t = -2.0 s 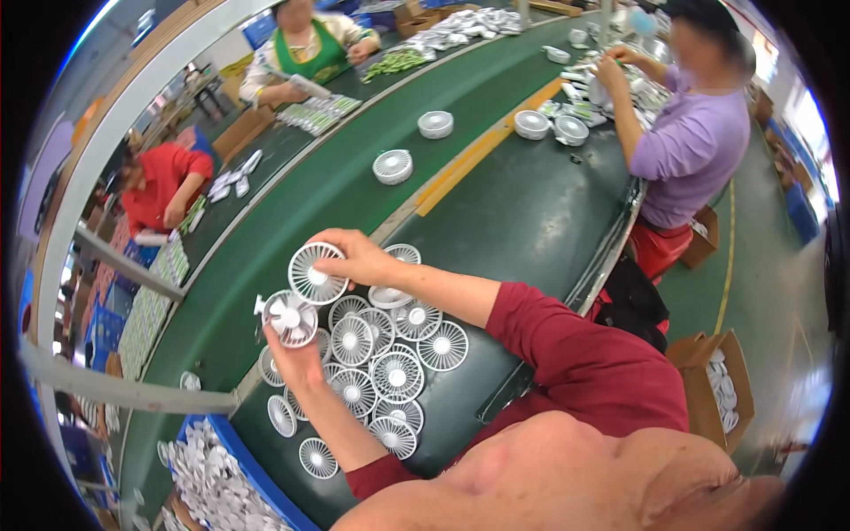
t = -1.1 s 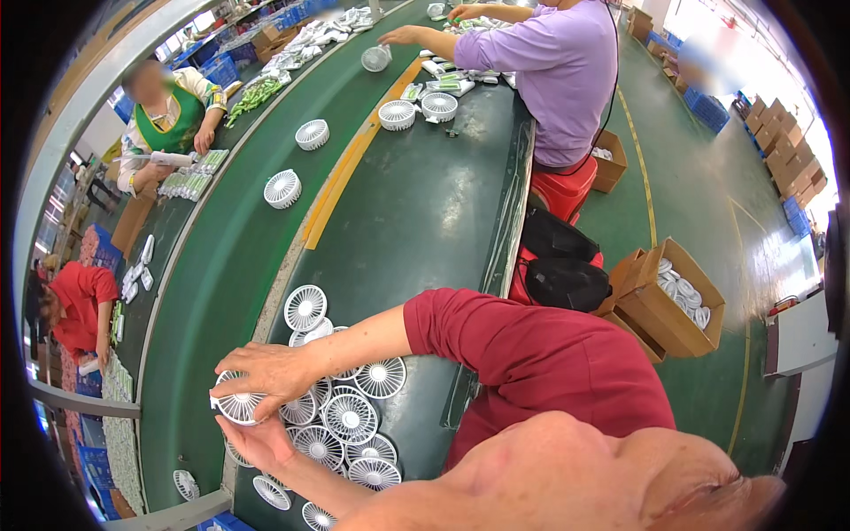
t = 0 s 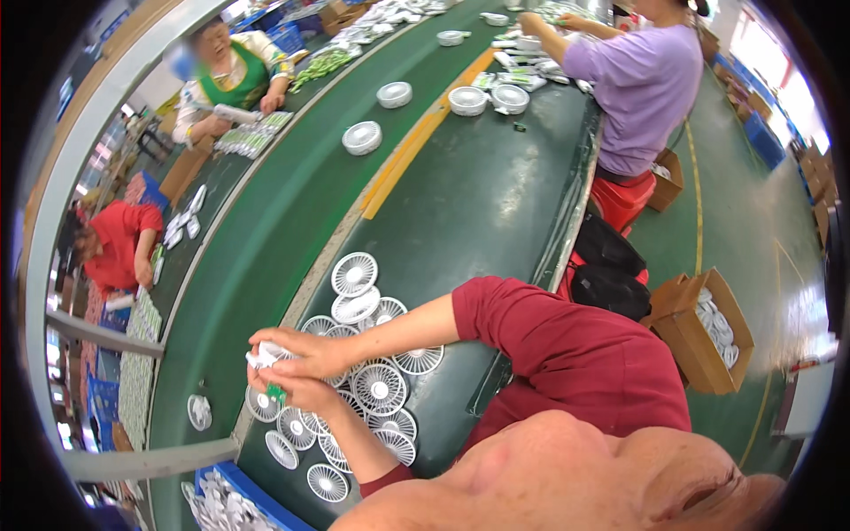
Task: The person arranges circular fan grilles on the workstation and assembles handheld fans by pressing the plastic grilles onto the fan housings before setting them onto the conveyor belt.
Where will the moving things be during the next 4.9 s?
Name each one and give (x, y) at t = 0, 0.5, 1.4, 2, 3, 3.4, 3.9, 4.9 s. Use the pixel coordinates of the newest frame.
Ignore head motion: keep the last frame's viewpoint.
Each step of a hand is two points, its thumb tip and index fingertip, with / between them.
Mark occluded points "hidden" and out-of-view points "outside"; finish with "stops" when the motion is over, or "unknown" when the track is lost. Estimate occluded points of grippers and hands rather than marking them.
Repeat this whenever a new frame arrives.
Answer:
white fan housing with blades: (270, 358) (267, 252) (299, 262) stops
round white fan grille: (274, 352) (299, 207) (402, 103) stops
left hand: (261, 367)/(253, 354) (264, 436)/(262, 421) (259, 518)/(270, 513) (250, 520)/(260, 520) outside outside (323, 513)/(312, 495) (323, 498)/(305, 493)
right hand: (276, 369)/(253, 339) (326, 227)/(319, 193) (351, 234)/(345, 231) (351, 224)/(348, 223) (349, 233)/(345, 232) (349, 233)/(345, 231) (349, 234)/(345, 233) (345, 231)/(341, 226)

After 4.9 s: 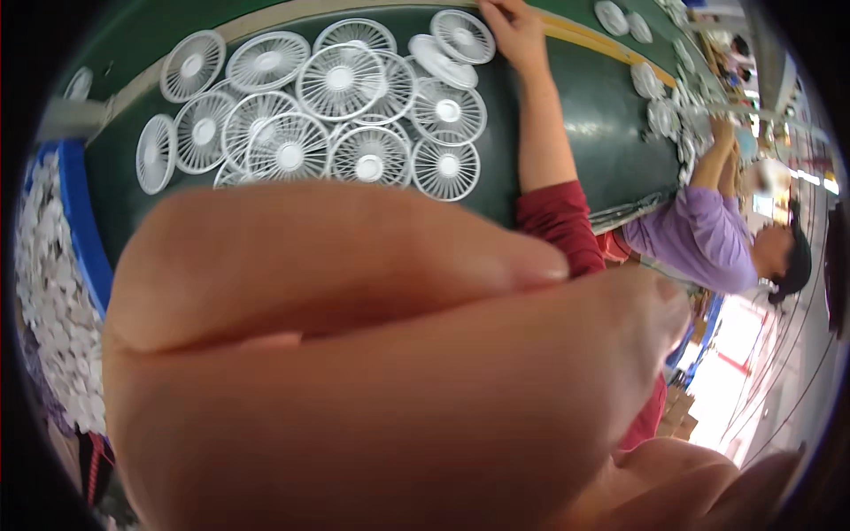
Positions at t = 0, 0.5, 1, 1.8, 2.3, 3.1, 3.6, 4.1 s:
round white fan grille: (462, 36) (444, 35) outside outside outside outside outside outside
left hand: (291, 390)/(250, 374) (199, 383)/(153, 393) unknown
right hand: (479, 8)/(477, 1) (436, 52)/(432, 19) outside outside outside (346, 51)/outside (378, 48)/outside (354, 13)/outside

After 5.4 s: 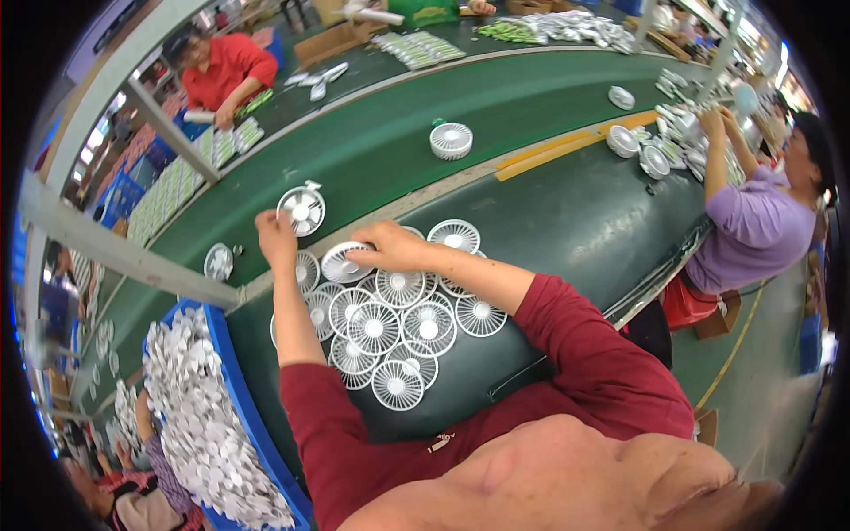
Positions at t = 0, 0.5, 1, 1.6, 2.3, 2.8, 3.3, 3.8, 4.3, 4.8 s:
white fan housing with blades: (300, 210) (357, 221) (363, 232) (356, 220) (557, 130) stops
round white fan grille: (345, 262) (379, 205) (367, 225) (362, 214) (558, 128) stops
white fan housing with blades: (219, 262) (219, 262) (219, 262) (219, 262) (264, 227) (277, 219) (351, 214) (328, 239) (327, 228) (447, 162)
round white fan grille: (304, 272) (304, 272) (304, 272) (304, 272) (304, 272) (311, 253) (366, 206) (349, 229) (351, 213) (454, 146)
white fan housing with blades: hidden hidden (216, 262) (216, 262) (216, 262) (216, 262) (216, 262) (216, 262) (216, 262) (254, 232)
left hand: (288, 210)/(281, 210) (311, 216)/(337, 195) (319, 217)/(345, 196) (334, 227)/(319, 205) (259, 223)/(254, 202) (266, 221)/(257, 220) (326, 205)/(344, 200) (320, 219)/(337, 198) (348, 219)/(332, 201) (267, 215)/(256, 200)
right hand: (355, 259)/(357, 251) (379, 199)/(373, 173) (364, 252)/(351, 191) (360, 231)/(344, 196) (350, 236)/(318, 224) (325, 255)/(320, 245) (375, 201)/(365, 169) (357, 256)/(343, 193) (360, 208)/(351, 192) (429, 206)/(420, 176)

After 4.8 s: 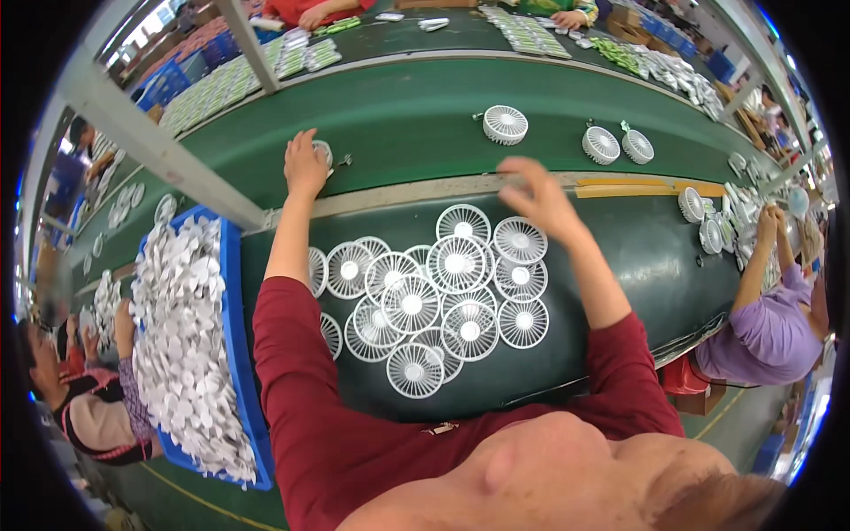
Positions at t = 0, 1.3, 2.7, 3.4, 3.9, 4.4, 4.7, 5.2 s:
white fan housing with blades: (316, 155) (448, 219) (549, 135) stops
round white fan grille: (519, 240) (468, 204) (551, 131) stops
round white fan grille: hidden hidden (524, 264) (536, 249) (547, 189) (535, 200) (542, 192) (540, 190)
left hand: (334, 142)/(328, 123) (416, 177)/(450, 169) (487, 353)/(486, 316) (483, 320)/(489, 281) (483, 324)/(491, 291) stops
right hand: (515, 198)/(516, 165) (476, 195)/(467, 166) (518, 277)/(515, 232) (536, 275)/(528, 248) (552, 172)/(547, 160) (527, 211)/(518, 177) (543, 183)/(539, 162) (539, 184)/(537, 165)

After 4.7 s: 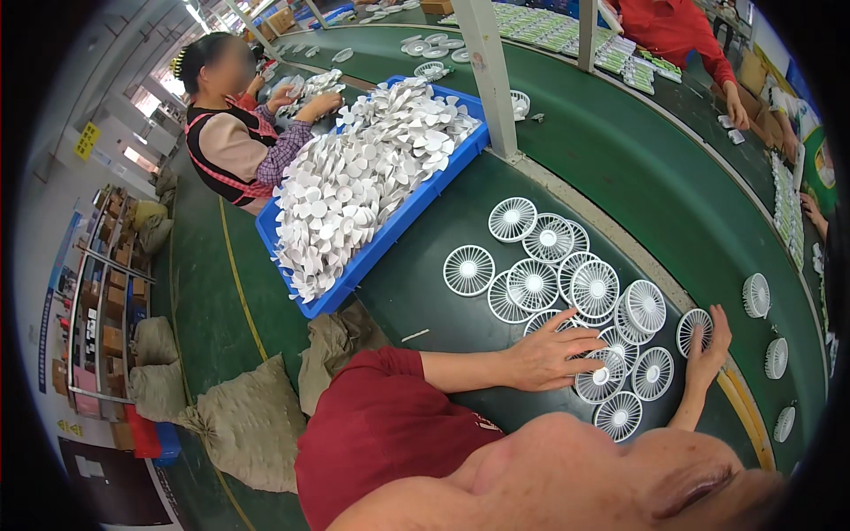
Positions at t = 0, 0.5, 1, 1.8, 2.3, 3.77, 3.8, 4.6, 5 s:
white fan housing with blades: (518, 106) (518, 106) (518, 106) (518, 106) (518, 106) (687, 310) (685, 311) (725, 379) (729, 323)
round white fan grille: (695, 333) (694, 331) (693, 328) (693, 329) (693, 329) (694, 317) (692, 320) (741, 417) (729, 326)
left hand: (566, 381)/(597, 367) (569, 381)/(601, 367) (569, 381)/(602, 366) (568, 381)/(600, 364) (580, 352)/(607, 329) (646, 230)/(668, 244) (643, 227)/(665, 241) (654, 271)/(658, 236) (655, 262)/(651, 236)
right hand: (701, 327)/(713, 308) (698, 325)/(709, 309) (679, 331)/(705, 305) unknown

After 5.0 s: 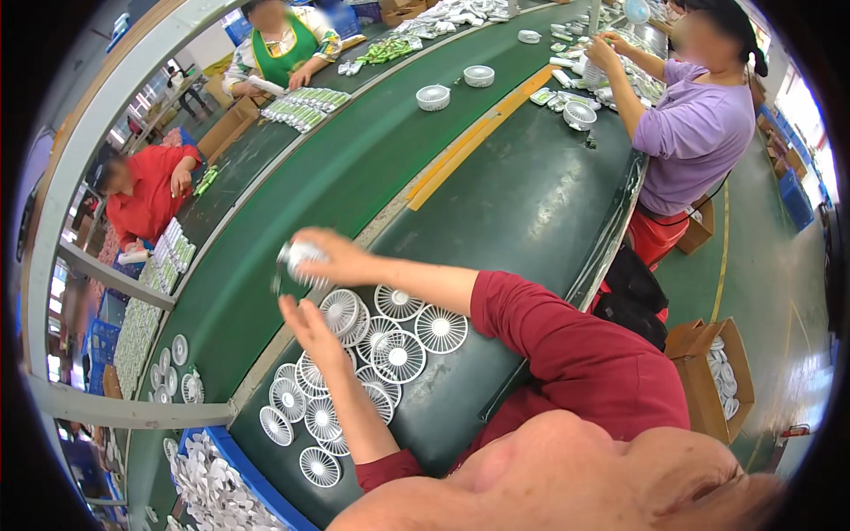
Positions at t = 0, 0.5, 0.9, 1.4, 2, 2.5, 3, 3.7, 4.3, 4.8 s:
white fan housing with blades: (303, 263) (297, 206) stops
round white fan grille: (308, 259) (296, 201) stops
white fan housing with blades: (193, 388) (193, 388) (193, 388) (193, 388) (193, 388) (193, 388) (193, 388) (222, 352) (228, 513) (223, 518)
round white fan grille: (340, 312) (340, 312) (340, 312) (340, 312) (340, 312) (340, 312) (335, 303) (307, 300) (294, 316) (279, 311)
left hand: (296, 304)/(282, 299) (376, 407)/(474, 399) (349, 381)/(503, 426) (358, 397)/(487, 456) (344, 384)/(457, 431) (367, 319)/(413, 291) (234, 306)/(223, 298) (231, 319)/(226, 325) (261, 314)/(276, 284) (298, 315)/(267, 312)
right hand: (301, 271)/(295, 239) (339, 242)/(336, 238) (343, 235)/(339, 230) (345, 238)/(342, 233) (337, 247)/(330, 240) (365, 326)/(323, 303) (354, 316)/(320, 298) (333, 305)/(293, 280) (313, 359)/(266, 303) (311, 325)/(275, 274)

